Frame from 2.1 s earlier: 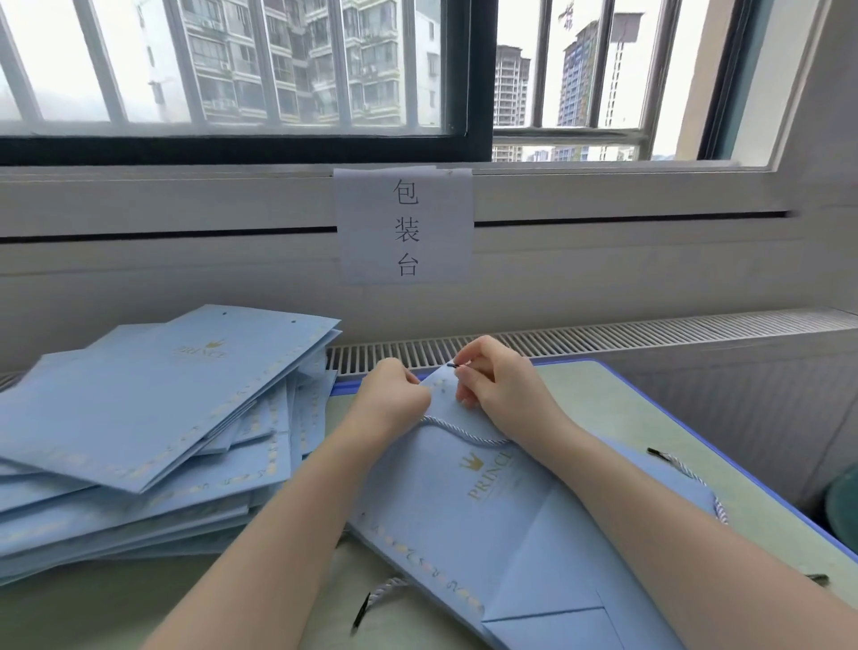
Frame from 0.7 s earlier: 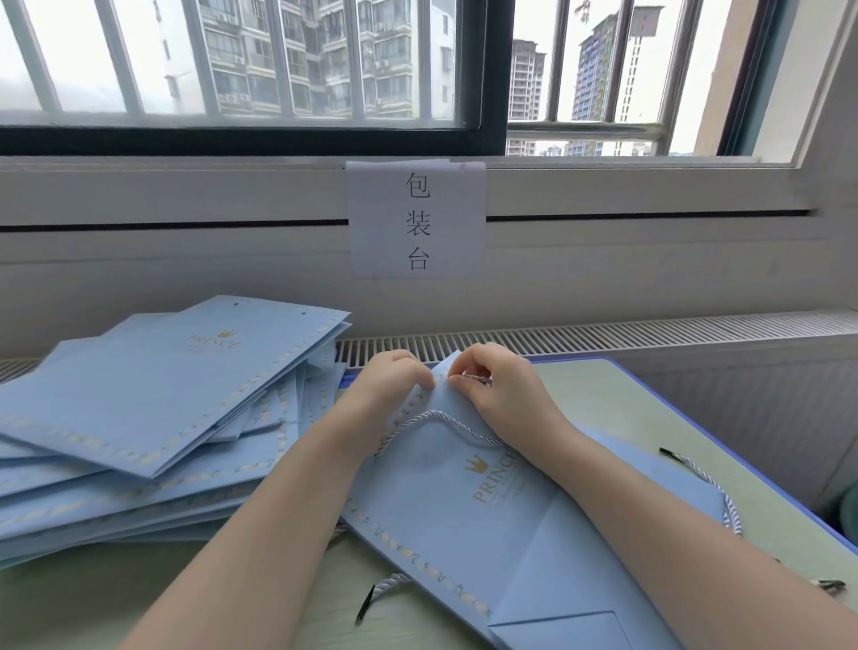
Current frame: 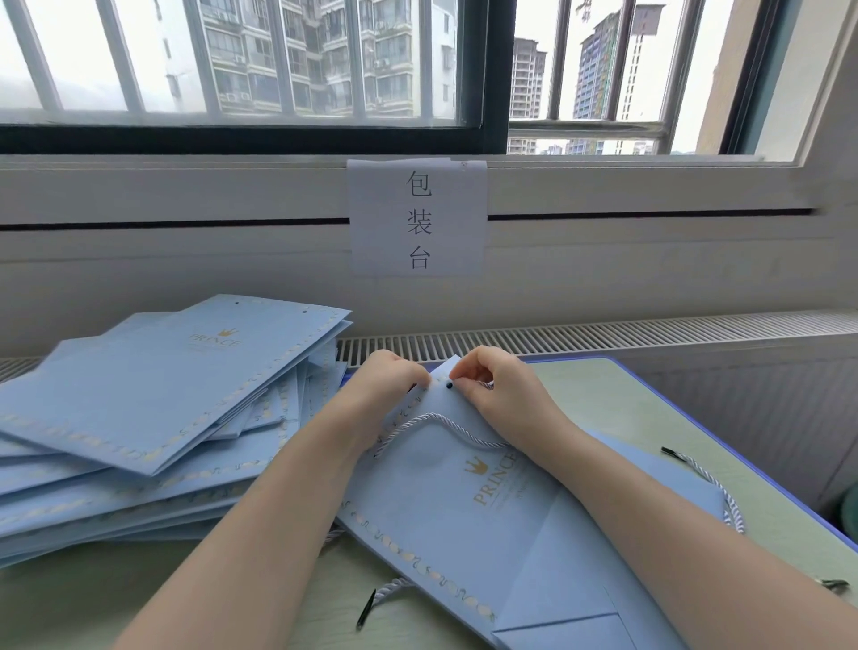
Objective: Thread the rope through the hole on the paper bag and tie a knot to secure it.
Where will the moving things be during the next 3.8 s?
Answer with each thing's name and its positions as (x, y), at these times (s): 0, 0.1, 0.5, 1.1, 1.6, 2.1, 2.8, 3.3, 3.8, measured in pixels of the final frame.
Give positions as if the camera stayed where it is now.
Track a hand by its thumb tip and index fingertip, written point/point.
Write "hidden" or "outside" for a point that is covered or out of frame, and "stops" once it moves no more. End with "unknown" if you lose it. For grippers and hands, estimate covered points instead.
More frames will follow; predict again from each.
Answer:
light blue paper bag: (534, 525) (534, 526) (532, 525) (535, 524) (540, 499) (525, 421) (480, 285) (383, 263) (451, 283)
twisted rope with black tips: (449, 422) (450, 423) (449, 421) (454, 426) (496, 309) (506, 320) (419, 248) hidden hidden
left hand: (428, 388)/(425, 379) (423, 388)/(423, 379) (408, 369)/(419, 382) (404, 378)/(425, 391) (423, 372)/(427, 366) (395, 257)/(404, 243) (402, 283)/(366, 259) unknown
right hand: (458, 377)/(452, 378) (458, 377)/(452, 380) (452, 371)/(443, 375) (458, 379)/(442, 373) (510, 282)/(486, 281) (536, 279)/(542, 294) (568, 162)/(531, 214) (403, 298)/(399, 350) (551, 286)/(529, 295)

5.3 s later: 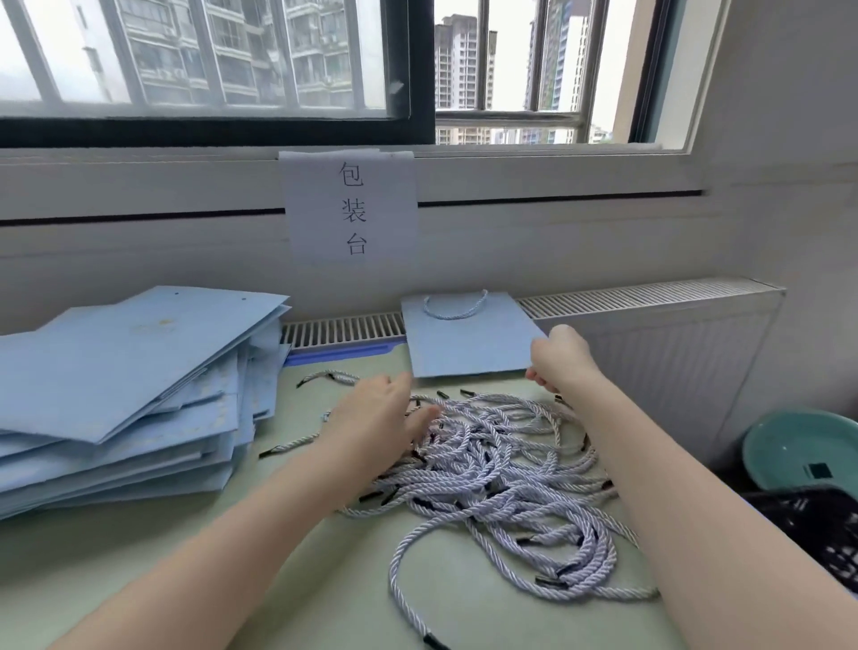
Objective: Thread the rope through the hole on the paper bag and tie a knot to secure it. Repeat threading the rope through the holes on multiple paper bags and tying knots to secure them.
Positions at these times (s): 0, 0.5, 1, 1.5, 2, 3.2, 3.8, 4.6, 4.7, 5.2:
light blue paper bag: (121, 357) (121, 357) (121, 357) (94, 367) (246, 286) (445, 469) (456, 501) stops
twisted rope with black tips: hidden hidden hidden hidden (386, 382) (533, 364) (344, 389) (401, 400) (407, 394) (470, 400)
pile of twisted ropes: (489, 476) (473, 472) (440, 460) (428, 456) (570, 431) stops
left hand: (441, 402)/(417, 376) (435, 475)/(439, 433) (328, 317)/(320, 294) (207, 349)/(184, 358) (284, 272)/(264, 307) (307, 369)/(287, 331) (372, 384)/(372, 375) (381, 350)/(378, 378) (374, 341)/(376, 368) (370, 362)/(370, 394)
right hand: (540, 345)/(534, 356) (432, 375)/(447, 395) (380, 405)/(392, 401) (358, 384)/(363, 390) (382, 340)/(358, 350) (509, 290)/(487, 284) (372, 372)/(368, 379) (352, 347)/(339, 341) (350, 331)/(348, 330) (339, 371)/(326, 361)

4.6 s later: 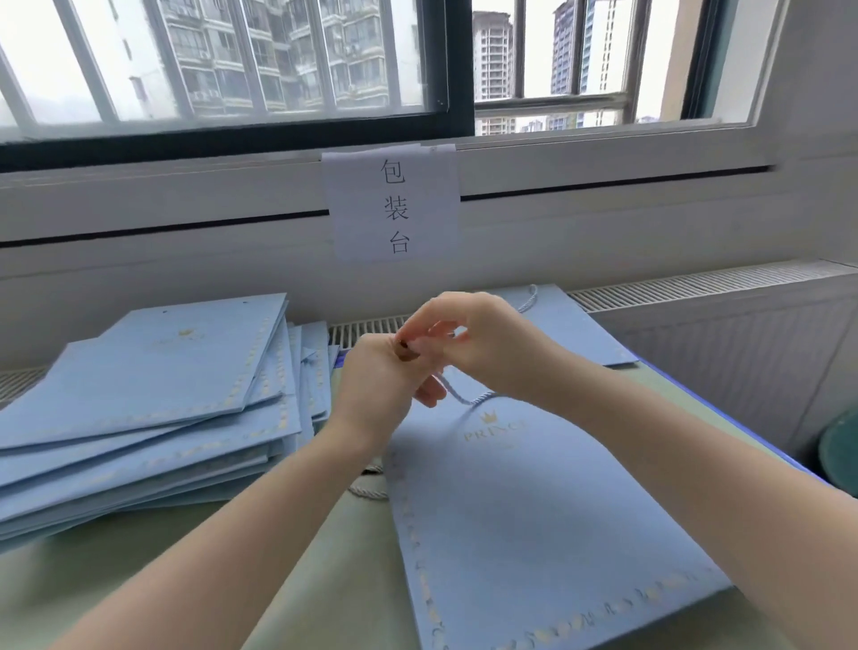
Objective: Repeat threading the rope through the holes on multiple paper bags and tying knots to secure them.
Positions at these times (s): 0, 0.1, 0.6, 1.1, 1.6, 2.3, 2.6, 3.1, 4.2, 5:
light blue paper bag: (530, 509) (530, 509) (530, 509) (530, 509) (530, 509) (532, 508) (524, 499) (518, 494) stops
twisted rope with black tips: (466, 399) (471, 393) (539, 399) (536, 398) (545, 401) (535, 379) (529, 375) (529, 380) (516, 376) (525, 383)
left hand: (442, 347)/(441, 376) (433, 338)/(438, 366) (428, 360)/(431, 393) (403, 371)/(427, 370) (408, 365)/(417, 359) (394, 372)/(396, 371) (397, 349)/(402, 342) (384, 351)/(399, 351) (409, 354)/(398, 360) (394, 333)/(374, 359)
right hand: (413, 345)/(400, 339) (409, 328)/(407, 328) (398, 370)/(385, 360) (423, 366)/(410, 368) (444, 345)/(424, 350) (441, 364)/(429, 365) (435, 355)/(424, 357) (428, 358)/(423, 362) (403, 362)/(400, 348) (414, 367)/(420, 369)

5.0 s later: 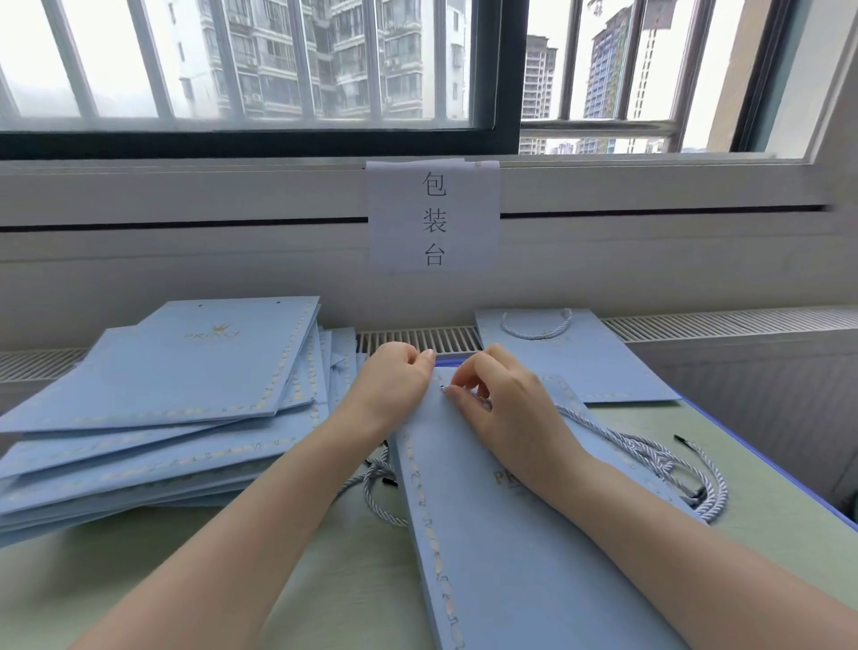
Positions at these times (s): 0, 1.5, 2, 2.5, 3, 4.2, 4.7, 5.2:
light blue paper bag: (547, 529) (557, 537) (545, 525) (533, 527) (519, 529) (520, 533) stops
twisted rope with black tips: (566, 413) (502, 353) (524, 457) (525, 459) (500, 496) (500, 490) (500, 494) (508, 466)
left hand: (430, 348)/(410, 373) (440, 352)/(454, 367) (482, 363)/(492, 375) (492, 381)/(489, 385) (465, 362)/(455, 355) (477, 359)/(491, 362) (479, 357)/(492, 365) (480, 360)/(483, 374)
right hand: (449, 385)/(455, 388) (556, 351)/(561, 368) (551, 362)/(553, 362) (533, 373)/(517, 370) (506, 377)/(500, 379) (503, 375)/(496, 375) (503, 379)/(494, 375) (511, 365)/(507, 374)

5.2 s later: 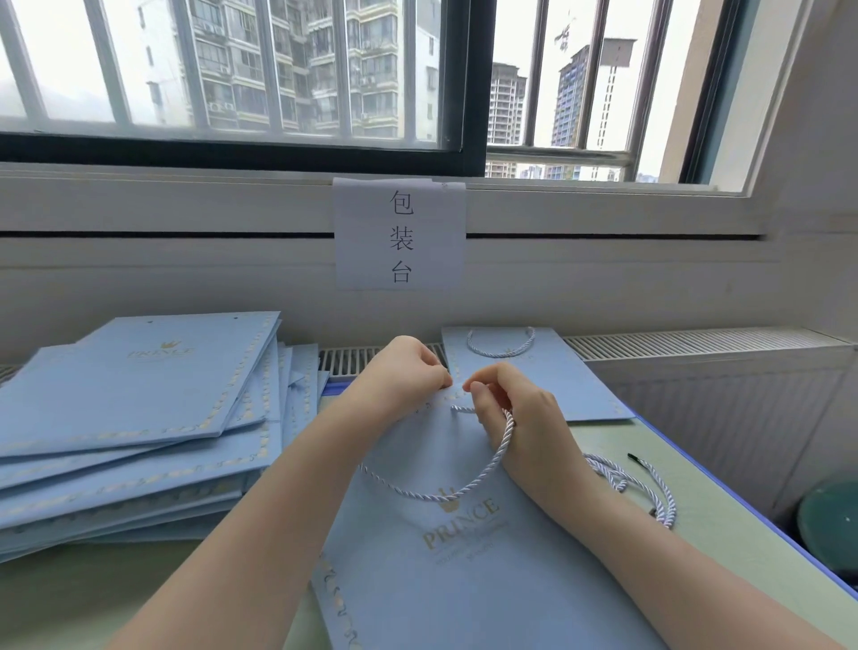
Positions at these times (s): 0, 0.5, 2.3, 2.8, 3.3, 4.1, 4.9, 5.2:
light blue paper bag: (483, 558) (487, 545) (466, 434) (460, 393) (435, 446) (438, 511) (448, 525) (455, 523)
twisted rope with black tips: (466, 489) (501, 382) (491, 352) (480, 260) hidden hidden hidden hidden
twisted rope with black tips: hidden hidden hidden hidden hidden hidden (541, 395) (548, 333)
left hand: (441, 380)/(444, 395) (448, 400)/(441, 399) (376, 381)/(380, 378) unknown
right hand: (471, 386)/(466, 395) (526, 364)/(514, 358) unknown

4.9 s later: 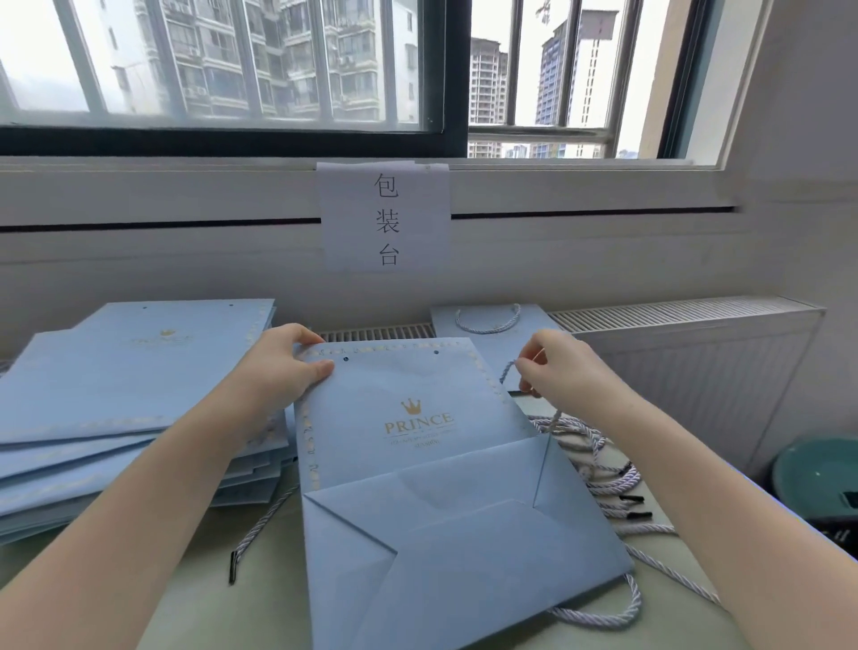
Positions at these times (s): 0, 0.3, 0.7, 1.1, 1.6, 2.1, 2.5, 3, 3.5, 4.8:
light blue paper bag: (442, 485) (449, 483) (482, 496) (490, 510) (490, 510) (490, 510) (494, 507) (508, 504) (492, 512) (482, 512)
twisted rope with black tips: (526, 365) (529, 304) (516, 273) (461, 319) (495, 303) (473, 443) (474, 453) (486, 434) (472, 471) (470, 478)
left hand: (332, 357)/(325, 339) (336, 353)/(334, 337) (363, 363)/(356, 345) (430, 335)/(433, 353) (391, 347)/(397, 374) (431, 371)/(416, 375) (385, 391)/(378, 383) (386, 400)/(371, 381) (373, 386)/(373, 377) (358, 380)/(383, 378)
right hand: (525, 359)/(521, 366) (536, 299)/(534, 309) (522, 272)/(519, 280) (464, 317)/(464, 324) (506, 302)/(504, 307) (427, 367)/(414, 357) (448, 383)/(436, 393) (431, 318)/(415, 323) (402, 390)/(401, 395) (390, 393)/(386, 393)

